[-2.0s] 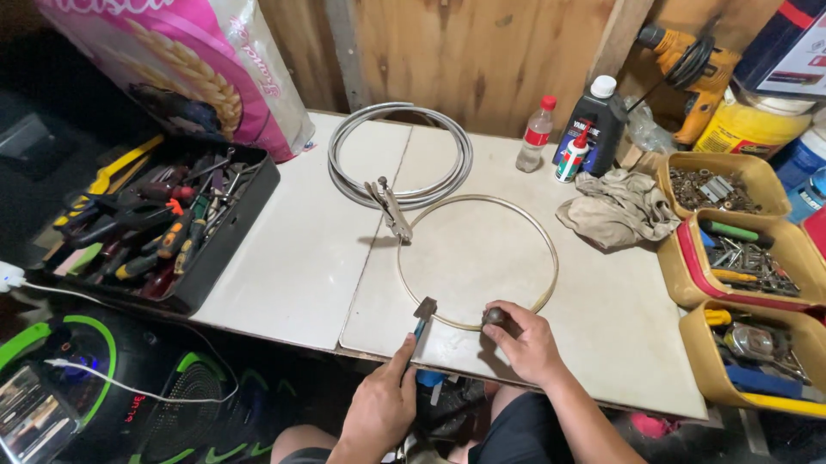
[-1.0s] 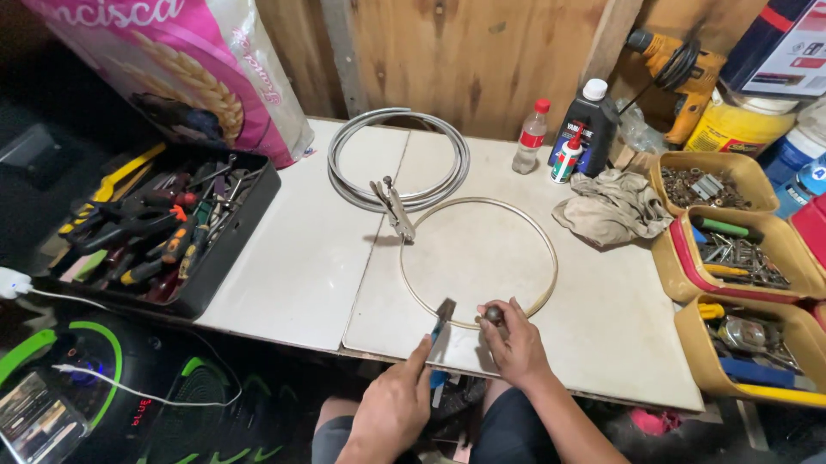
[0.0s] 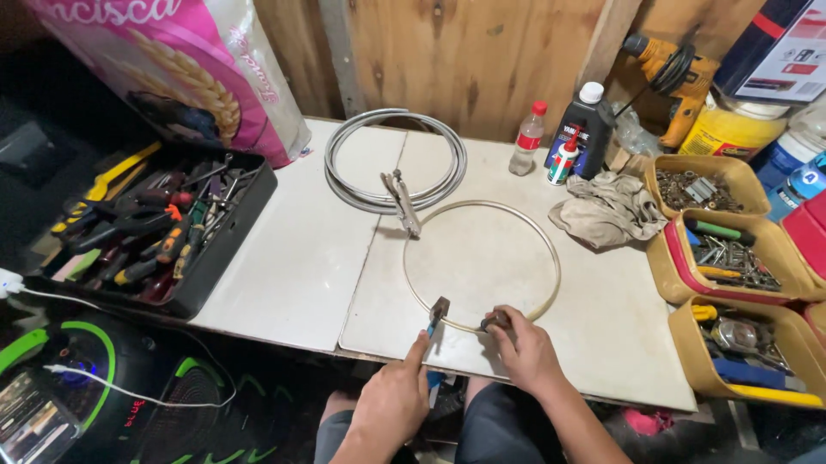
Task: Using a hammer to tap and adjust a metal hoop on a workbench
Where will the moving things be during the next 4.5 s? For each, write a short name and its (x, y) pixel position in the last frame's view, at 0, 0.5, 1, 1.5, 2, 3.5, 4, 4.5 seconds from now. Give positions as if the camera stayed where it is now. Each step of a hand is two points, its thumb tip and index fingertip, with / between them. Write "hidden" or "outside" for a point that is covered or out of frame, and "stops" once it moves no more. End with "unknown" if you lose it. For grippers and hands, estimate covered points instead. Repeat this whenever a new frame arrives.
red-handled screwdriver with metal cap: (497, 320) (502, 313) (492, 310) (491, 308) (496, 308) (496, 304) (492, 307) (480, 309)
right hand: (494, 327)/(494, 312) (503, 315)/(504, 300) (492, 314)/(495, 295) (486, 317)/(491, 296) (493, 313)/(499, 294) (491, 310)/(499, 289) (486, 314)/(493, 291) (471, 320)/(475, 298)

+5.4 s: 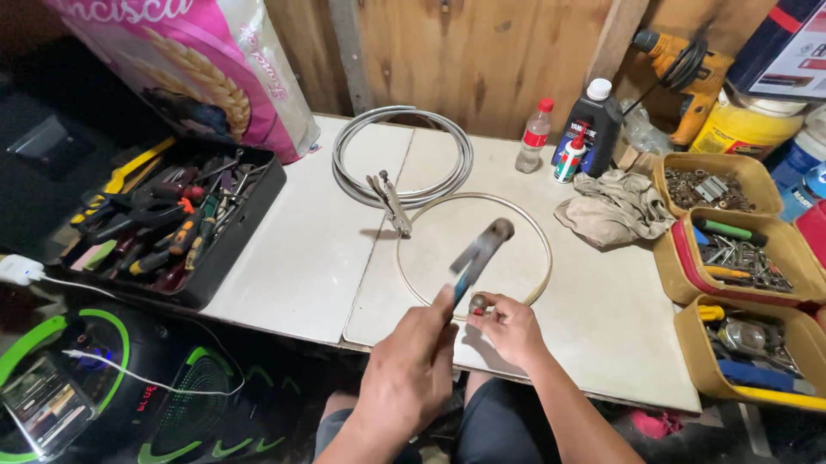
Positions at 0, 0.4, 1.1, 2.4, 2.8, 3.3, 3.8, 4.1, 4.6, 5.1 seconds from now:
claw hammer with blue handle: (461, 285) (457, 280) (459, 323) (435, 326) stops
red-handled screwdriver with metal cap: (479, 305) (478, 310) (479, 316) (501, 311) (522, 311) (501, 307) (499, 307) (500, 305) stops
left hand: (449, 336)/(450, 291) (444, 335)/(444, 289) (443, 359)/(446, 319) (428, 372)/(424, 332) stops
right hand: (470, 317)/(473, 300) (469, 321)/(471, 302) (468, 322)/(468, 309) (496, 314)/(499, 304) (534, 303)/(528, 302) (503, 305)/(509, 295) (502, 305)/(508, 293) (490, 313)/(501, 293) (496, 305)/(504, 287) (492, 306)/(501, 288)

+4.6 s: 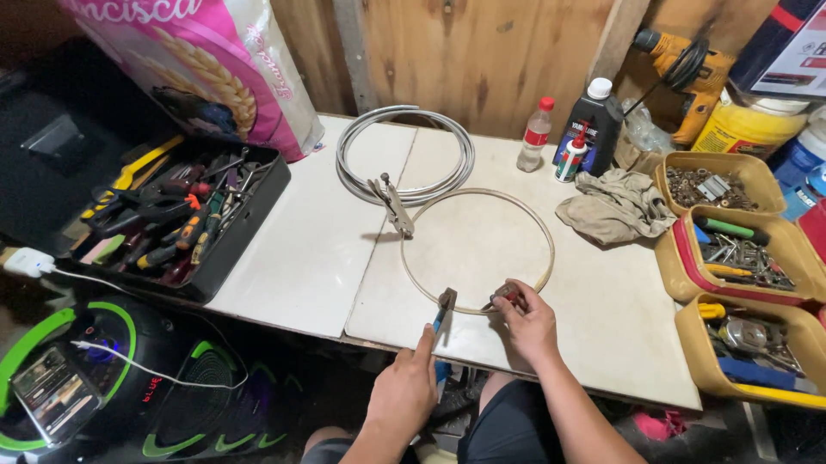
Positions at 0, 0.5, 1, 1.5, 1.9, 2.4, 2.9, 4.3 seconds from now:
claw hammer with blue handle: (438, 320) (438, 320) (437, 321) (439, 322) (459, 283) (468, 280) (464, 294) (427, 308)
red-handled screwdriver with metal cap: (505, 294) (501, 295) (502, 294) (491, 297) (488, 297) (486, 299) (486, 300) (511, 306)
left hand: (433, 362)/(429, 326) (433, 363)/(429, 326) (433, 363)/(428, 326) (432, 362)/(429, 325) (451, 336)/(449, 291) (458, 333)/(456, 287) (457, 341)/(459, 295) (408, 353)/(414, 315)
right hand: (497, 300)/(505, 283) (493, 302)/(503, 284) (494, 301)/(502, 284) (481, 308)/(491, 287) (477, 308)/(483, 290) (475, 311)/(482, 292) (475, 313)/(480, 295) (512, 300)/(519, 293)

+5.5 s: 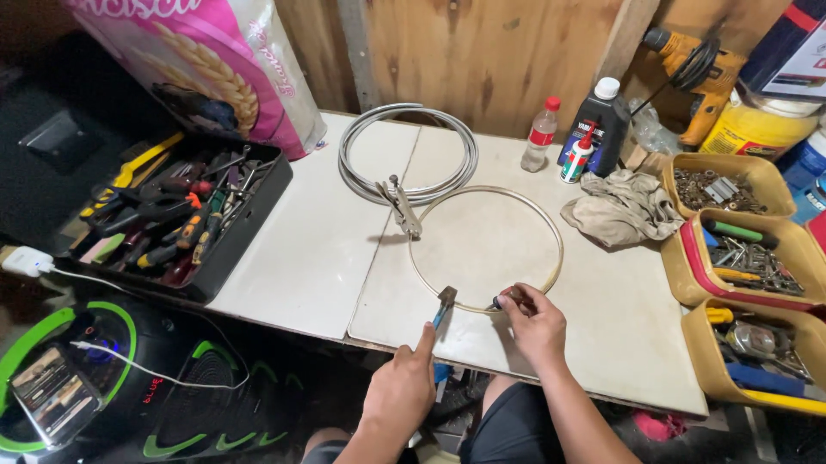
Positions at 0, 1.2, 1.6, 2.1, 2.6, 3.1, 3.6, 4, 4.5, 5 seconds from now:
claw hammer with blue handle: (438, 318) (438, 319) (437, 318) (437, 318) (473, 273) (486, 274) (482, 291) (485, 270) (457, 301) (435, 314)
left hand: (429, 363)/(428, 325) (430, 362)/(428, 324) (430, 362)/(428, 324) (431, 363)/(428, 325) (465, 327)/(462, 284) (477, 328)/(477, 281) (471, 338)/(471, 295) (467, 327)/(470, 281) (442, 342)/(442, 307) (424, 361)/(425, 325)
right hand: (503, 298)/(511, 288) (493, 299)/(502, 281) (494, 300)/(502, 281) (492, 302)/(501, 282) (484, 306)/(490, 293) (482, 308)/(488, 292) (480, 312)/(487, 293) (480, 313)/(486, 295) (480, 312)/(486, 297) (481, 315)/(494, 294)

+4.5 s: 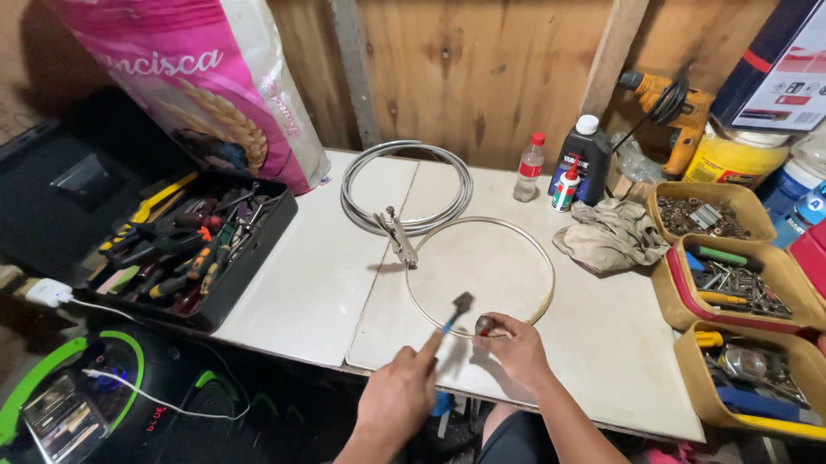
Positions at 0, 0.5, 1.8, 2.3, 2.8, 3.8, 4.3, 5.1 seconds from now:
claw hammer with blue handle: (449, 324) (429, 337) stops
left hand: (435, 364)/(436, 330) (419, 384)/(419, 348) stops
right hand: (474, 336)/(479, 321) (474, 338)/(487, 318) (499, 319)/(503, 319) (477, 331)/(486, 313) (473, 333)/(484, 313) (477, 330)/(482, 319) stops

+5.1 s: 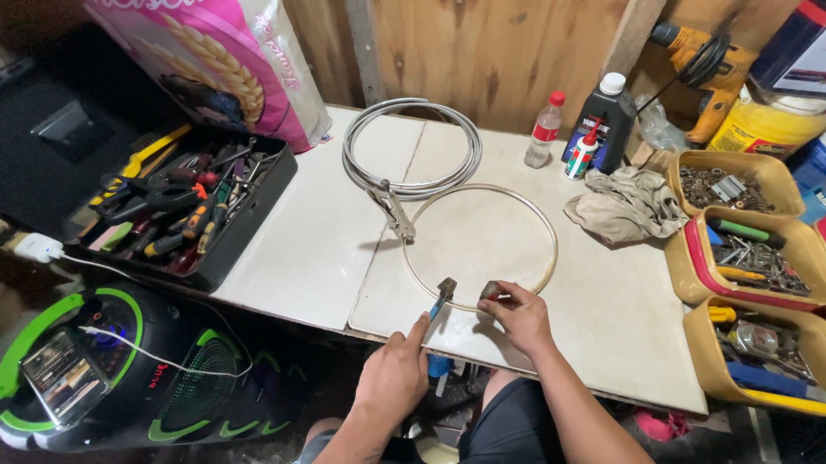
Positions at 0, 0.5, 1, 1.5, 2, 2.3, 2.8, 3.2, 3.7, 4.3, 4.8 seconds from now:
claw hammer with blue handle: (435, 308) (466, 298) (462, 303) (472, 305) (464, 303) (464, 296) (461, 306) (461, 305) (438, 300) (431, 315) (432, 315)
red-handled screwdriver with metal cap: (490, 291) (487, 295) (486, 302) (490, 301) (484, 304) (484, 299) (482, 303) (483, 302) (485, 297) (508, 301) (499, 295)
left hand: (423, 352)/(425, 314) (450, 342)/(452, 298) (445, 348)/(451, 307) (450, 352)/(460, 313) (445, 348)/(450, 310) (441, 353)/(446, 310) (442, 352)/(449, 314) (443, 355)/(449, 316) (428, 352)/(428, 314) (415, 361)/(419, 323) (418, 362)/(420, 324)
right hand: (481, 304)/(487, 291) (475, 307)/(485, 290) (472, 313)/(482, 293) (472, 312)/(478, 306) (471, 314)/(475, 301) (470, 314)/(475, 301) (471, 313)/(474, 305) (473, 314)/(480, 297) (474, 314)/(480, 293) (509, 297)/(506, 298) (495, 293)/(509, 296)

